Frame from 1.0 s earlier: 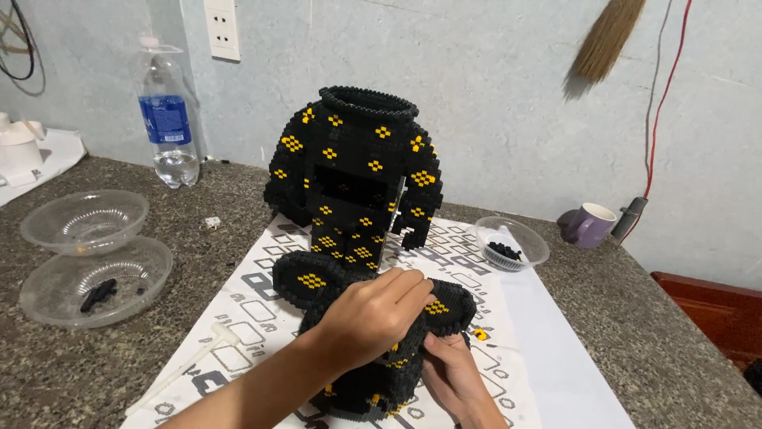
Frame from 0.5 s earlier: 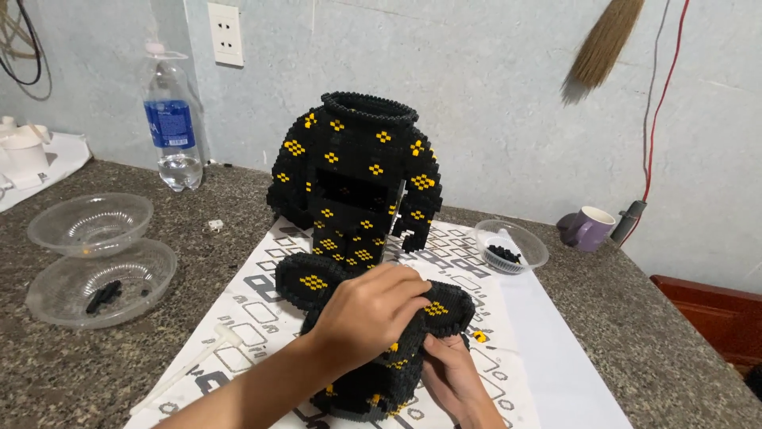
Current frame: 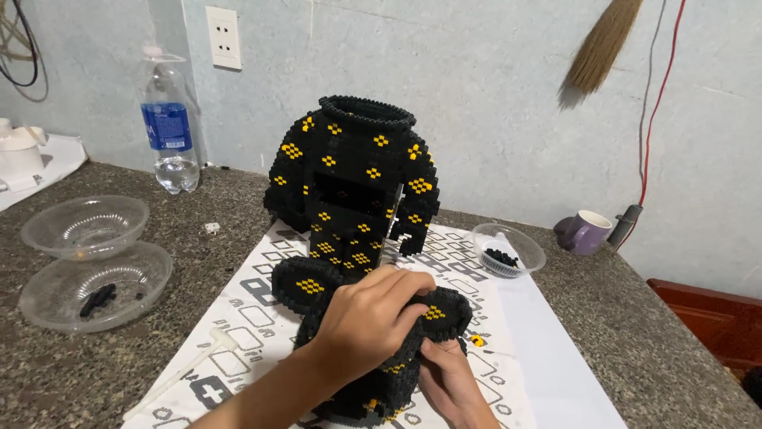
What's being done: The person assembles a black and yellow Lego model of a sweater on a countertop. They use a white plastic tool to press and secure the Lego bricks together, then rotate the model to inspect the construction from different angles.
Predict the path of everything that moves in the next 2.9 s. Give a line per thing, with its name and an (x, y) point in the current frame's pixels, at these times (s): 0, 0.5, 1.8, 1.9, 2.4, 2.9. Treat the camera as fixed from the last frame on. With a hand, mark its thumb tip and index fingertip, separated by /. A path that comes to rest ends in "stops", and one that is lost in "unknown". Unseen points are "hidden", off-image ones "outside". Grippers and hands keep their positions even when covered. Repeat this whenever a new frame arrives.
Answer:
black and yellow Lego bear head: (364, 355) (362, 353) (378, 320) (378, 318) (371, 338) (366, 340)
left hand: (420, 300)/(427, 290) (412, 294)/(423, 289) (338, 309)/(308, 283) (336, 305)/(307, 280) (330, 268)/(329, 234) (326, 273)/(328, 250)
right hand: (419, 342)/(409, 321) (419, 341)/(411, 336) (436, 339)/(439, 344) (437, 354)/(440, 329) (447, 331)/(434, 320) (431, 333)/(420, 305)

